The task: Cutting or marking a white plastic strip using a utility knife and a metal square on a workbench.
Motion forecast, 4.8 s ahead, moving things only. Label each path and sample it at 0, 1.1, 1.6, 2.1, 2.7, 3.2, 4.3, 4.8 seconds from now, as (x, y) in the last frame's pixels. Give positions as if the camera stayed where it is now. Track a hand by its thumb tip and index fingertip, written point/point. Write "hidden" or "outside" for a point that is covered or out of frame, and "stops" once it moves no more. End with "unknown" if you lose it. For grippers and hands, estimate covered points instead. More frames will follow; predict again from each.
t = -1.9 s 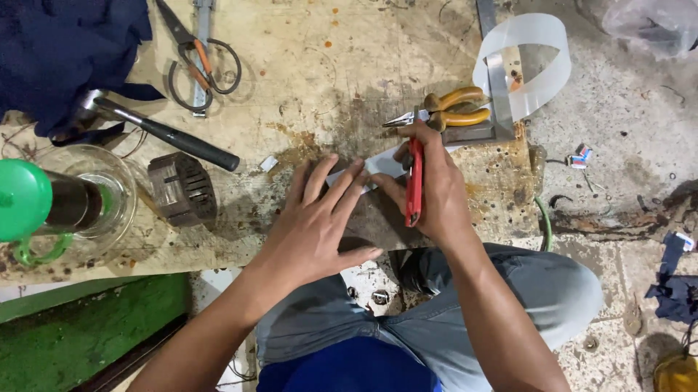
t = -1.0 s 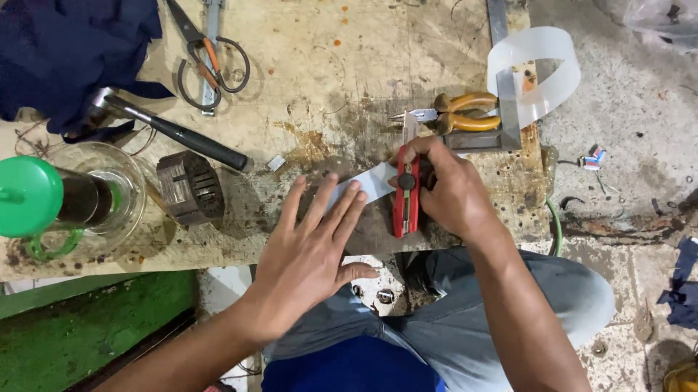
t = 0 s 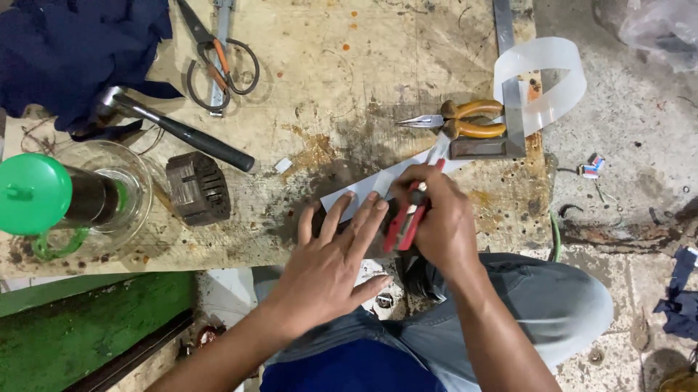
red utility knife: (412, 209) (406, 202) (405, 202) (407, 202) (405, 203) (468, 220) (446, 209) (428, 215)
long white plastic strip: (387, 177) (380, 182) (382, 182) (382, 181) (380, 183) (409, 173) (424, 162) (419, 165)
left hand: (391, 279)/(381, 202) (373, 249)/(368, 195) (373, 250)/(369, 196) (375, 250)/(371, 199) (370, 242)/(371, 197) (388, 263)/(374, 203) (371, 260)/(374, 203) (369, 260)/(374, 201)
right hand: (407, 190)/(408, 176) (383, 198)/(393, 175) (384, 197)/(394, 175) (386, 196)/(395, 175) (384, 196)/(393, 176) (452, 197)/(434, 167) (404, 188)/(414, 171) (389, 190)/(392, 169)

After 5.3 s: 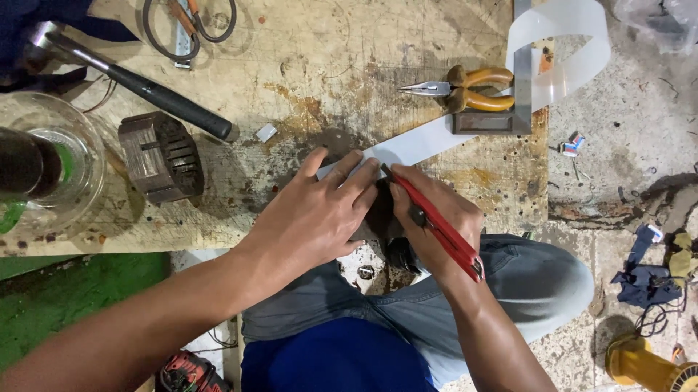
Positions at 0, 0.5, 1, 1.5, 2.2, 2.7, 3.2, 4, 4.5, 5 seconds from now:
red utility knife: (434, 221) (452, 233) (402, 150) (414, 130) (404, 136) (372, 127) (375, 152) stops
long white plastic strip: (414, 145) (416, 145) (433, 129) (409, 159) (376, 164) (366, 163) (438, 133) stops
small white plastic template piece: (372, 158) (371, 159) hidden hidden (392, 167) (369, 177) hidden hidden hidden hidden
left hand: (359, 239)/(371, 181) (362, 242)/(368, 184) (387, 235)/(381, 151) (405, 248)/(406, 160) (387, 252)/(350, 166) (325, 201)/(356, 187) (339, 214)/(359, 176) (341, 218)/(353, 180) (342, 216)/(356, 179) (343, 220)/(361, 184)
right hand: (398, 186)/(396, 169) (406, 201)/(410, 184) (391, 162)/(417, 139) (424, 151)/(428, 125) (405, 165)/(423, 136) (387, 166)/(384, 121) (376, 175)/(384, 145) stops

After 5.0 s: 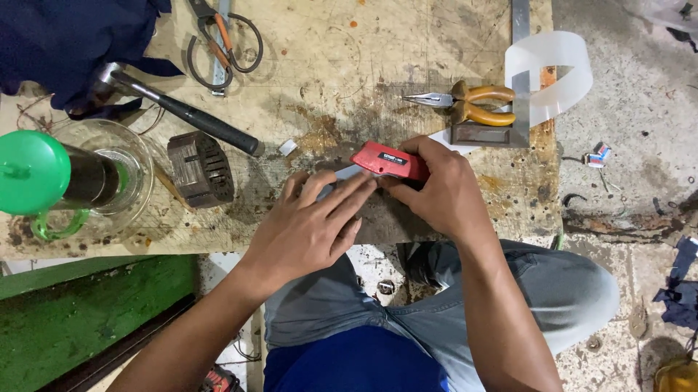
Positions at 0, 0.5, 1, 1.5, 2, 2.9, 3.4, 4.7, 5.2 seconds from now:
red utility knife: (390, 162) (391, 162) (390, 164) (390, 164) (492, 144) (424, 210) (420, 217) (404, 142) (402, 152)
long white plastic strip: (438, 138) (440, 138) (438, 138) (440, 138) (409, 158) (422, 152) (423, 153) (396, 163) (380, 174)
left hand: (358, 222)/(374, 189) (357, 218)/(369, 186) (356, 217)/(367, 187) (357, 216)/(367, 191) (370, 192)/(366, 186) (365, 249)/(372, 196) (371, 243)/(370, 199) (386, 227)/(365, 175) (377, 242)/(381, 156)
right hand: (387, 186)/(398, 156) (389, 186)/(398, 157) (386, 186)/(397, 158) (386, 186)/(397, 156) (442, 154)/(432, 145) (392, 190)/(399, 173) (394, 204)/(395, 182) (390, 176)/(416, 140) (400, 174)/(415, 139)

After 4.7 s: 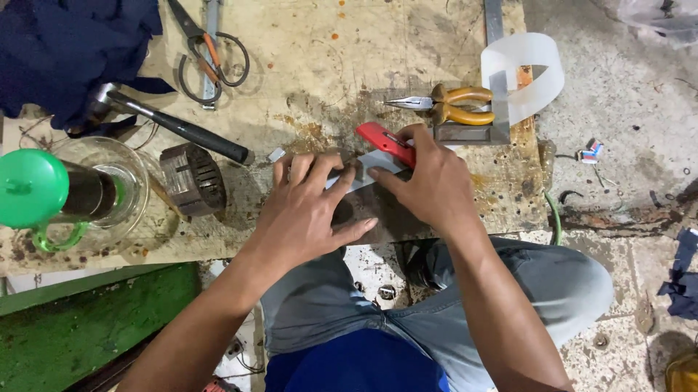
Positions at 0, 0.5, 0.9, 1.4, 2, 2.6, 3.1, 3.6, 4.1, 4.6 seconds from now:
red utility knife: (387, 144) (386, 154) (392, 150) (391, 148) (391, 152) (521, 134) (440, 197) (419, 198) (427, 227) (473, 190)
long white plastic strip: (380, 164) (365, 176) (381, 164) (381, 162) (380, 164) (407, 152) (415, 144) (411, 145) (410, 149) (402, 152)
left hand: (372, 226)/(351, 178) (365, 241)/(365, 158) (366, 238)/(365, 166) (368, 232)/(358, 179) (367, 225)/(363, 178) (374, 176)/(367, 175) (371, 175)/(365, 172) (368, 177)/(365, 172) (376, 171)/(360, 176) (354, 192)/(366, 173)
right hand: (375, 177)/(399, 142) (386, 175)/(398, 140) (384, 180)/(399, 138) (381, 177)/(399, 136) (383, 179)/(401, 139) (458, 144)/(450, 137) (407, 171)/(416, 153) (382, 175)/(387, 152) (391, 196)/(392, 175) (457, 166)/(452, 151)

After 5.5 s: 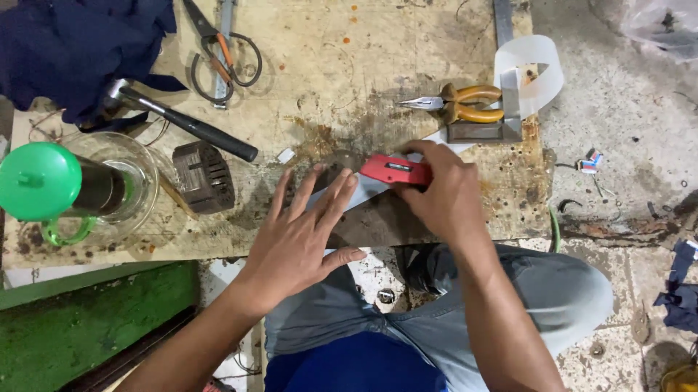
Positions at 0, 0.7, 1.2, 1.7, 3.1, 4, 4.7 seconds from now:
red utility knife: (396, 171) (408, 158) (389, 171) (392, 174) (388, 181) (515, 189) (432, 208)
long white plastic strip: (366, 189) (369, 185) (413, 150) (395, 158) (403, 155) (403, 163) (417, 154)
left hand: (370, 257)/(356, 180) (385, 277)/(335, 197) (396, 232)/(372, 186) (391, 265)/(352, 188) (359, 215)/(362, 196) (359, 222)/(372, 187) (382, 259)/(373, 196)
right hand: (398, 192)/(400, 155) (418, 165)/(426, 149) (415, 180)/(418, 183) (399, 183)/(408, 167) (395, 194)/(406, 177) (487, 163)/(463, 151) (395, 183)/(394, 163)

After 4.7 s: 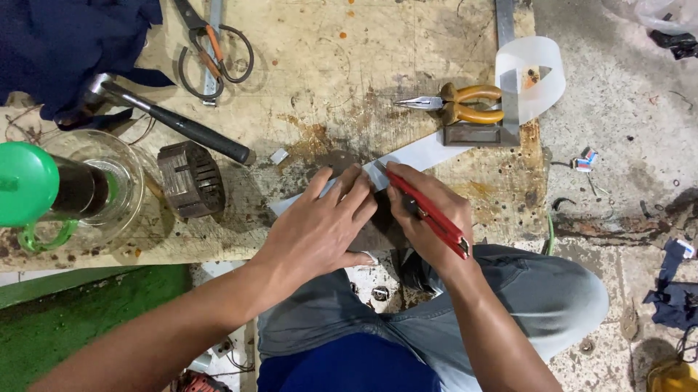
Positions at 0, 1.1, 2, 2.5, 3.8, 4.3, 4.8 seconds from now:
red utility knife: (428, 213) (431, 245) (388, 152) (419, 140) (442, 182) (392, 197) (390, 198)
long white plastic strip: (412, 156) (407, 160) (369, 174) (375, 165) (374, 162) (358, 166) (359, 165)
small white plastic template piece: (374, 174) (374, 174) (396, 179) (407, 182) hidden hidden hidden
left hand: (376, 263)/(367, 199) (363, 253)/(364, 203) (366, 258)/(390, 177) (396, 261)/(359, 183) (364, 243)/(361, 187) (350, 237)/(349, 165) (347, 225)/(350, 181)
right hand: (390, 186)/(388, 166) (397, 218)/(393, 196) (387, 178)/(405, 150) (416, 180)/(440, 141) (406, 156)/(402, 132) (364, 179)/(369, 149) (362, 177)/(371, 147)

